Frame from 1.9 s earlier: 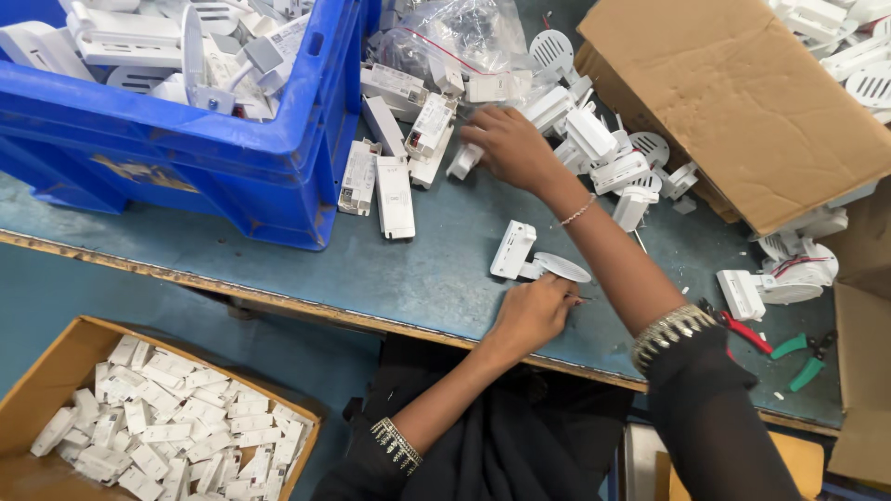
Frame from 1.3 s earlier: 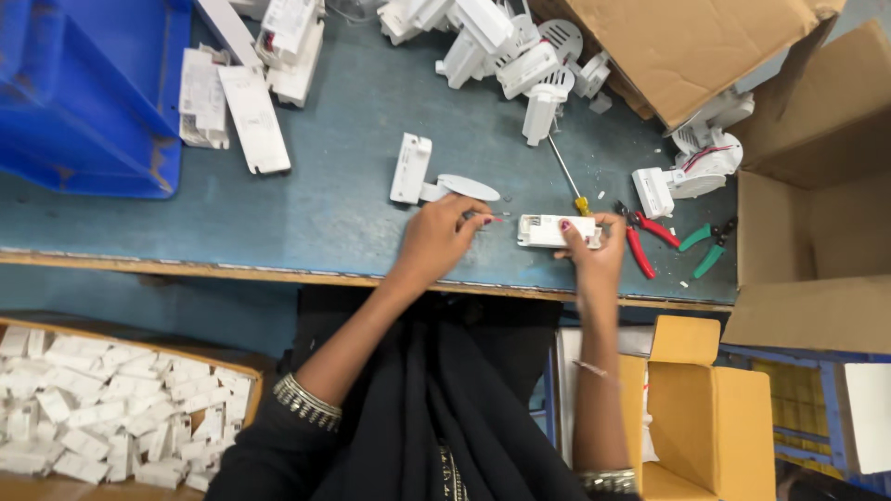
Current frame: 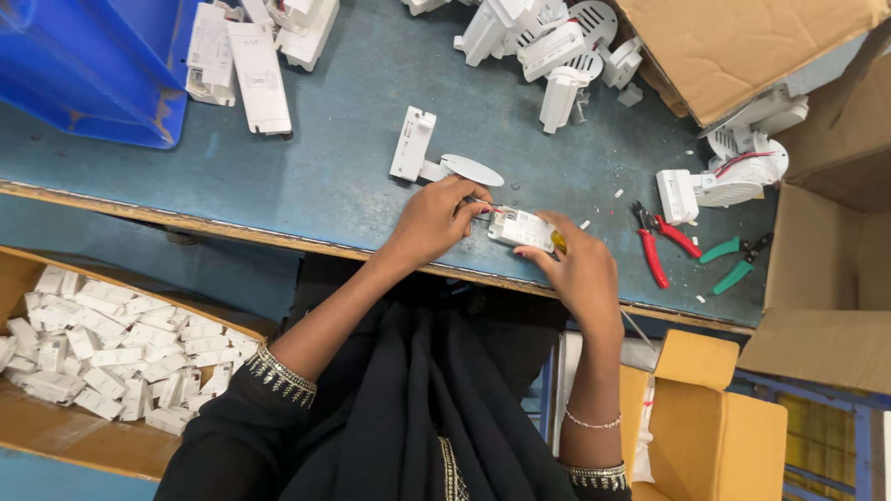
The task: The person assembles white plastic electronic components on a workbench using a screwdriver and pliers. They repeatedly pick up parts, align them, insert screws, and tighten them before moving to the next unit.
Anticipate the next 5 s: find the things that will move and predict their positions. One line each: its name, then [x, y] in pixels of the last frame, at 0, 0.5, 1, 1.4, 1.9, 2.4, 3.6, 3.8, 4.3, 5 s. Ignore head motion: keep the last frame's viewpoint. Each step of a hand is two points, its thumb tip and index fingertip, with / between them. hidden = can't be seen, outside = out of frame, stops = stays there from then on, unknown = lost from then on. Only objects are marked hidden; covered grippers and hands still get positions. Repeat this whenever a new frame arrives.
white track adapter with round vented disc and wires: [429, 157] [441, 162] [440, 162] [441, 163] [441, 163] [442, 158] [442, 169] stops
yellow-handled screwdriver: [561, 244] [762, 279] [628, 246] [626, 241] [608, 228] [592, 224] [594, 228] [591, 229] [599, 233] [589, 230]
left hand: [487, 208]/[486, 203] [488, 225]/[484, 216] [490, 226]/[485, 215] [491, 227]/[486, 213] [490, 228]/[486, 216] [488, 224]/[484, 209] [492, 229]/[486, 217] stops
right hand: [514, 251]/[543, 208] [794, 274]/[726, 285] [801, 249]/[713, 276] [808, 247]/[702, 264] [761, 213]/[691, 252] [734, 201]/[675, 240] [732, 213]/[667, 247] [727, 213]/[664, 248] [737, 218]/[674, 253] [714, 209]/[660, 253]

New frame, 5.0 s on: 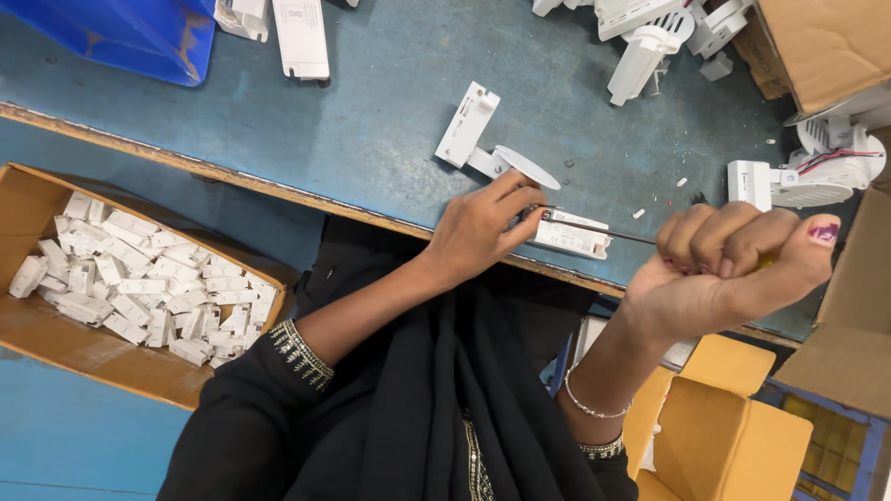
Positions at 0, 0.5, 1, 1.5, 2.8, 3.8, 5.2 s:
white track adapter with round vented disc and wires: [482, 143] [483, 140] [484, 141] [490, 141] [486, 152] [476, 160] [477, 165]
yellow-handled screwdriver: [657, 244] [650, 238] [651, 241] [656, 252] [685, 256] [690, 247] [596, 270]
left hand: [540, 216]/[537, 204] [526, 227]/[537, 213] [531, 227]/[533, 225] [529, 225]/[537, 212] [533, 222]/[550, 210] [543, 218]/[553, 208] [512, 217]/[540, 200]
right hand: [836, 245]/[741, 281] [822, 235]/[735, 270] [825, 239]/[735, 276] [830, 250]/[731, 288] [855, 258]/[754, 290] [867, 251]/[768, 278] [559, 246]/[600, 215]

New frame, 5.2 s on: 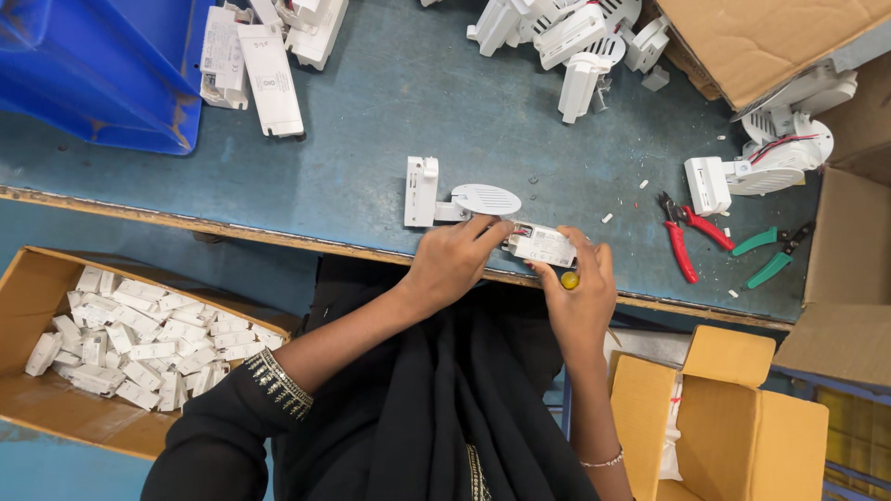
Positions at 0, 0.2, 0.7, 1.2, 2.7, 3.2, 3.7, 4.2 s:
yellow-handled screwdriver: [571, 281] [571, 283] [768, 283] [684, 214] [641, 177] stops
small translucent terminal cover: hidden hidden hidden hidden [541, 228] [524, 233] [517, 236] [516, 242]
left hand: [484, 241]/[506, 223] [482, 236]/[499, 224] [499, 233]/[499, 226] [505, 234]/[503, 228] [496, 232]/[500, 222] stops
right hand: [533, 263]/[565, 230] [533, 265]/[564, 231] [740, 251]/[705, 241] [670, 190]/[668, 183] [550, 237]/[552, 213] [523, 246]/[523, 220] [526, 243]/[523, 227] [534, 241]/[526, 231]

